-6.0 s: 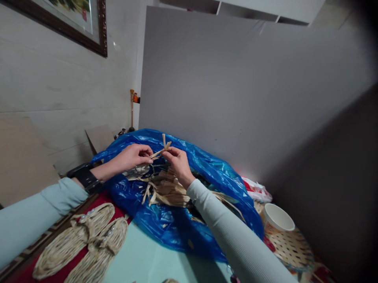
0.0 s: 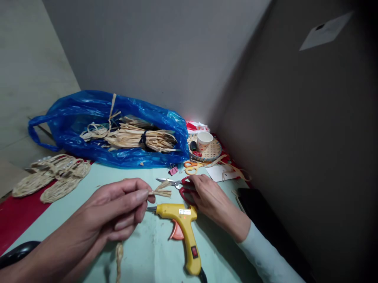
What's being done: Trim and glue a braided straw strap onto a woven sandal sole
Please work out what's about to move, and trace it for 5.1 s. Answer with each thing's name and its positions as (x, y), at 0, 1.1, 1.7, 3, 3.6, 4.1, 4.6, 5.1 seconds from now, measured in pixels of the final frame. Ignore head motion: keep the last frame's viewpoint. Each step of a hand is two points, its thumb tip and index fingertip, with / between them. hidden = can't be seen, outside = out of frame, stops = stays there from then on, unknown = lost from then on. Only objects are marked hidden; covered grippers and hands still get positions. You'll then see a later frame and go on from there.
braided straw strap: (123, 232) (139, 230) (149, 230) (151, 225) (137, 227) (77, 244) hidden (195, 250)
red-handled scissors: (182, 186) (178, 224) (206, 189) (197, 206) (195, 208) (211, 181) (211, 184) (210, 192)
left hand: (151, 190)/(150, 196) (166, 200)/(162, 206) (170, 207)/(167, 218) (182, 179)/(176, 197) (178, 181)/(170, 194) (126, 166)/(125, 154) (110, 156)/(111, 162) (126, 180)/(128, 175)
right hand: (189, 190)/(186, 188) (153, 248)/(169, 225) (193, 181)/(192, 194) (177, 211)/(187, 212) (180, 204)/(189, 218) (218, 187)/(211, 180) (102, 166)/(99, 191) (159, 188)/(162, 197)

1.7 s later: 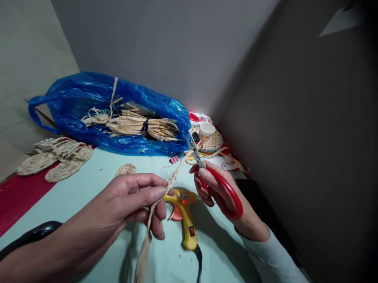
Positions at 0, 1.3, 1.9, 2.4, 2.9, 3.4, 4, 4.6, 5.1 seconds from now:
braided straw strap: (153, 208) (155, 203) (143, 205) (87, 213) hidden (194, 227) (158, 180) (153, 190) (150, 192)
woven straw sandal sole: (126, 171) (126, 171) (126, 171) (126, 171) (126, 171) (126, 171) (121, 195) (141, 208) (138, 207)
red-handled scissors: (208, 175) (199, 190) (196, 191) (211, 171) (212, 173) (213, 177) stops
left hand: (175, 187)/(171, 198) (186, 163)/(179, 180) (182, 165)/(173, 177) (133, 145)/(131, 135) (121, 128)/(123, 134) (129, 165)/(131, 161) (130, 166)/(128, 170) (135, 184)/(141, 174) (133, 190)/(143, 184)
right hand: (197, 166)/(194, 179) (180, 192)/(188, 195) (183, 187)/(190, 201) (217, 176)/(211, 170) (113, 138)/(112, 161) (163, 171)/(165, 180) (161, 181)/(159, 185) (163, 196)/(157, 202) (164, 196)/(158, 209)

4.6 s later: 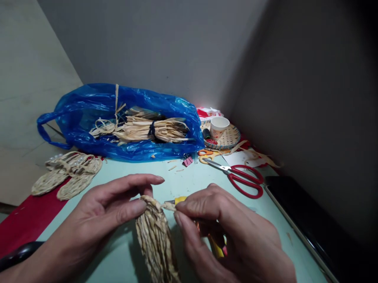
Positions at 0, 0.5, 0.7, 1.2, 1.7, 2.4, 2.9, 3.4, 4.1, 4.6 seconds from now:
braided straw strap: (169, 206) (166, 209) (167, 210) (164, 211) (160, 213) (153, 207) (151, 208) (149, 209) (149, 209) (144, 203)
woven straw sandal sole: (157, 240) (155, 241) (155, 241) (154, 239) (152, 233) (150, 225) (148, 232) (150, 240) (141, 238) (139, 225)
left hand: (147, 198)/(152, 184) (145, 205)/(156, 197) (143, 208)/(153, 198) (149, 206)/(159, 202) (145, 201)/(157, 194) (136, 202)/(149, 206) (145, 208)/(151, 210) (146, 209)/(152, 213) (143, 208)/(151, 213) (135, 202)/(140, 203)
right hand: (185, 214)/(178, 225) (185, 213)/(181, 233) (184, 215)/(178, 234) (183, 210)/(175, 239) (175, 216)/(168, 237) (173, 216)/(159, 218) (169, 217)/(159, 222) (170, 214)/(160, 218) (167, 217)/(152, 221) (158, 215)/(145, 212)

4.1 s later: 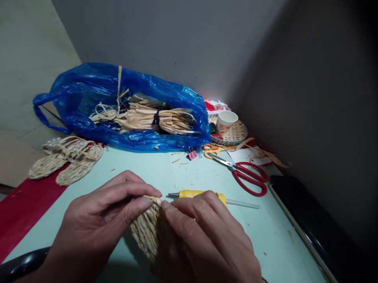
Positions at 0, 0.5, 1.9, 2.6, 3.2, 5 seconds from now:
braided straw strap: (157, 201) (152, 195) (162, 207) (156, 204) hidden hidden
woven straw sandal sole: (148, 230) (147, 217) (158, 228) (149, 216) (149, 215) (151, 235)
left hand: (150, 200)/(159, 205) (140, 193)/(147, 195) unknown
right hand: (178, 211)/(160, 214) (170, 209)/(154, 205) (186, 211)/(165, 217) (172, 220)/(161, 210) (173, 219)/(163, 201) (180, 224)/(175, 245)

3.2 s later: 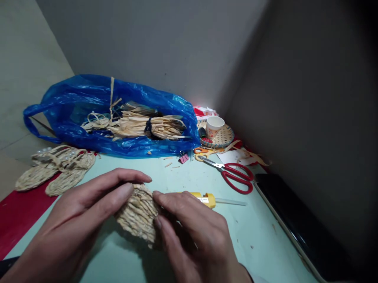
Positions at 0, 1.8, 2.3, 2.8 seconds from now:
woven straw sandal sole: (140, 215) (139, 226) (143, 214) (144, 220)
right hand: (162, 217)/(152, 199) (163, 214)/(161, 235) (160, 217)/(156, 218) (165, 213)/(159, 217)

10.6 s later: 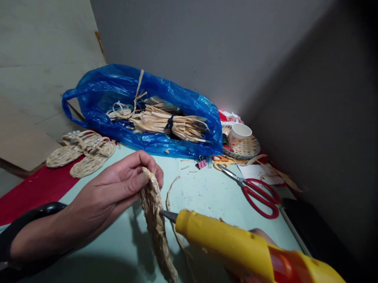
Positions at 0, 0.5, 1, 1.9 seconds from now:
braided straw strap: (172, 222) (172, 222) (172, 222) (165, 201)
woven straw sandal sole: (156, 222) (155, 227) (150, 201) (141, 232)
yellow hot glue gun: hidden hidden (248, 206) (230, 205)
left hand: (157, 169)/(155, 181) (157, 171)/(157, 184) (151, 161)/(145, 162) (151, 182)/(148, 186)

